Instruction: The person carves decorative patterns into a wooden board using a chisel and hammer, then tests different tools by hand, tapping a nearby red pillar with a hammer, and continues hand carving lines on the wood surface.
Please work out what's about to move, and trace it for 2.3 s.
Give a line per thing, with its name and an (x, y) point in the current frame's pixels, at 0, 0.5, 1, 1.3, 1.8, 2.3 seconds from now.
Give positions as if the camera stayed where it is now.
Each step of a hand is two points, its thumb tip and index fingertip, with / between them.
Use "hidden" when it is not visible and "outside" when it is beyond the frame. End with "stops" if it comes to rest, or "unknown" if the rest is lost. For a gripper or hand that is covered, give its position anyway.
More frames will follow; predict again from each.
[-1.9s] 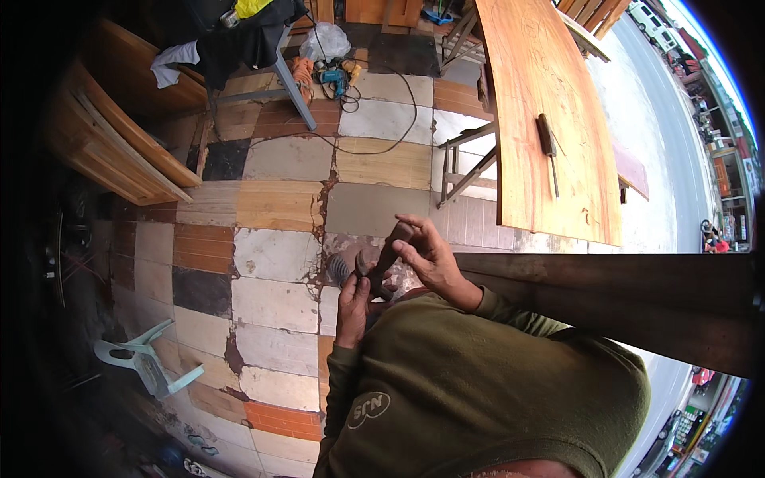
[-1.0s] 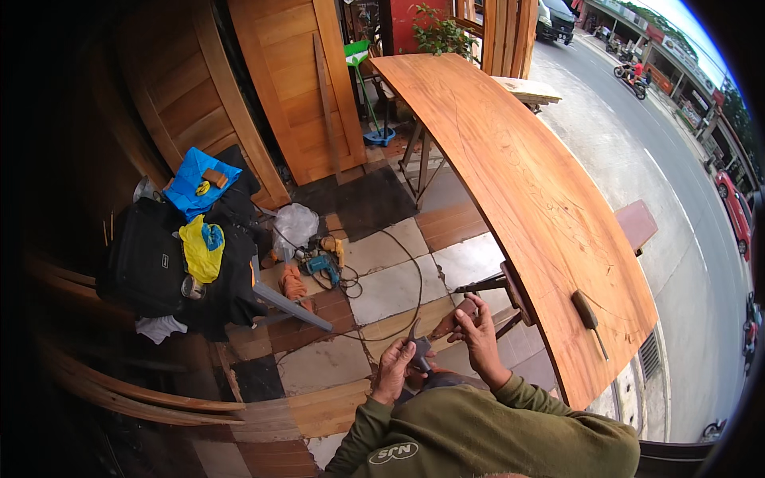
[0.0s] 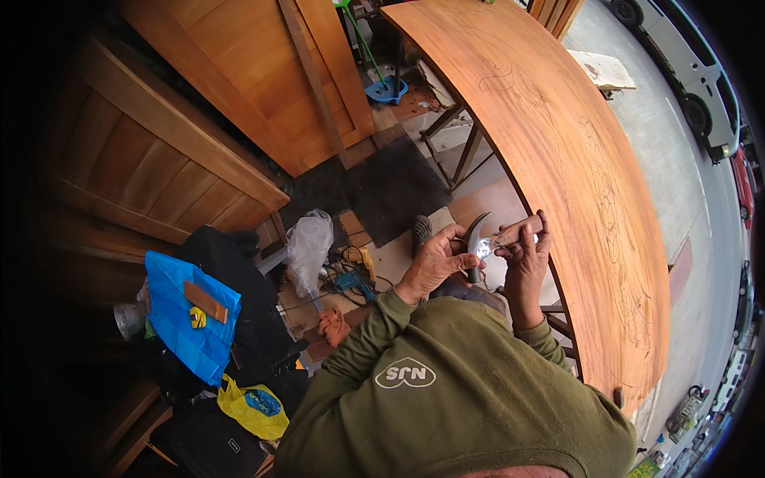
claw hammer with wooden handle: (494, 240) (433, 64) outside outside hidden hidden
left hand: (478, 257)/(476, 240) (410, 71)/(413, 73) outside/(377, 2) outside outside outside
right hand: (529, 227)/(536, 210) (461, 52)/(476, 51) outside outside unknown

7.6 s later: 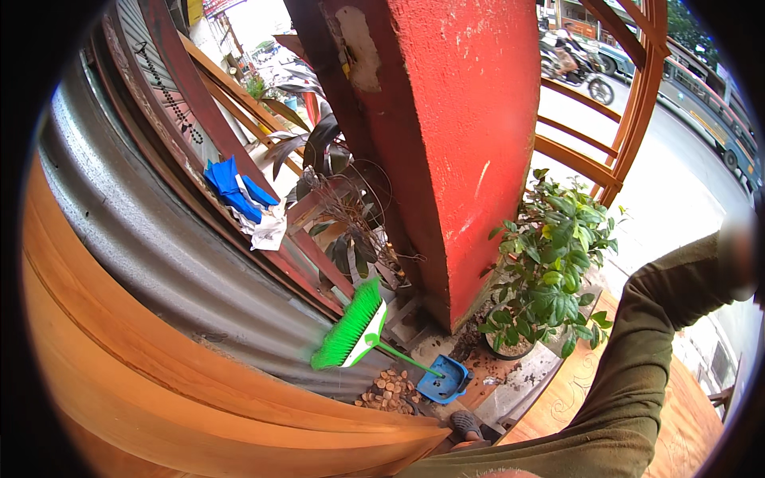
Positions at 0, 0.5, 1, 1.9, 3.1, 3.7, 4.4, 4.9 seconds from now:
claw hammer with wooden handle: hidden (518, 41) (579, 316) outside outside hidden hidden hidden
left hand: outside outside (252, 476)/(213, 471) outside unknown

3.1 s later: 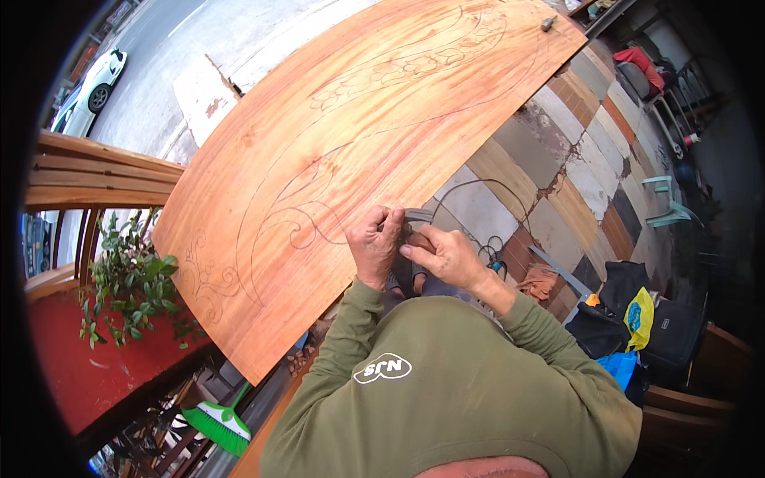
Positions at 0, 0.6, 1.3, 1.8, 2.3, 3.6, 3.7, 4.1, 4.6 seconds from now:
claw hammer with wooden handle: (412, 229) (548, 180) (603, 177) (632, 156) hidden (603, 73) (600, 64) (581, 44) (551, 22)
carving chisel with dark handle: (547, 24) (547, 24) (547, 24) (547, 24) (547, 23) (601, 82) (610, 94) hidden hidden
left hand: (401, 207)/(399, 221) (504, 121)/(493, 113) (490, 70)/(471, 49) (545, 34)/(539, 16) (548, 34)/(542, 23) (600, 87)/(600, 94) (607, 98)/(609, 104) (603, 107)/(601, 109) (564, 48)/(560, 46)
right hand: (408, 250)/(414, 241) (536, 191)/(536, 187) (598, 171)/(597, 168) (627, 150)/(634, 150) (609, 181)/(609, 180) (604, 75)/(601, 74) (602, 66)/(599, 65) (583, 46)/(580, 46) (552, 24)/(549, 23)

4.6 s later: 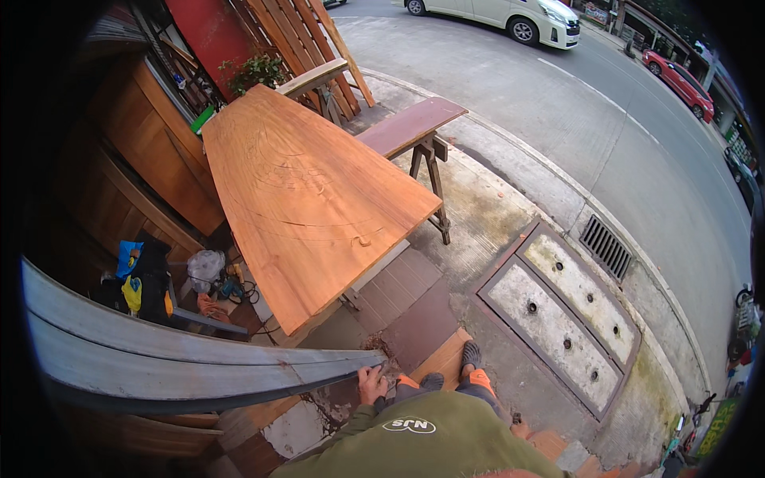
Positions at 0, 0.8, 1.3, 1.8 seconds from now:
claw hammer with wooden handle: (516, 419) (500, 188) (431, 171) (376, 153)
carving chisel with dark handle: hidden (312, 280) (278, 228) (270, 212)
left hand: (382, 379)/(377, 367) (272, 285)/(258, 282) (239, 227)/(238, 228) (243, 206)/(245, 214)
right hand: (508, 420)/(516, 417) (494, 189)/(500, 197) (429, 179)/(422, 169) (375, 161)/(364, 156)

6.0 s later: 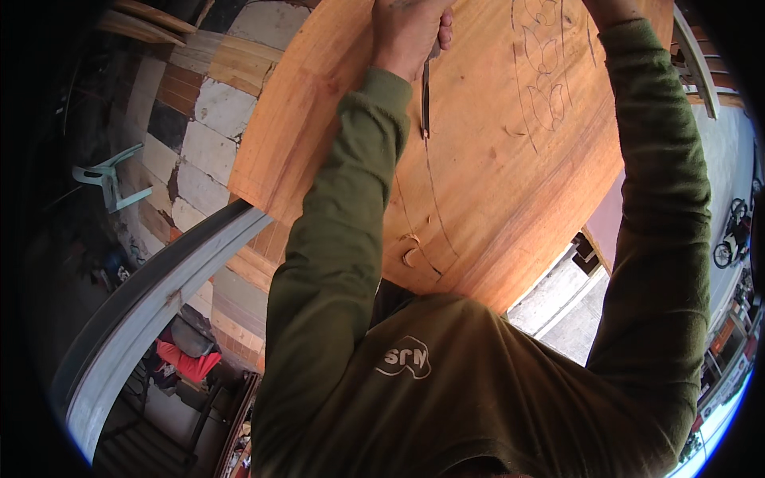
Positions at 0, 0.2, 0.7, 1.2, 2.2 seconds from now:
carving chisel with dark handle: (427, 69) (431, 67) (432, 71) (435, 75) (441, 80)
left hand: outside outside outside/(449, 2) outside/(454, 1) (474, 2)/(464, 11)

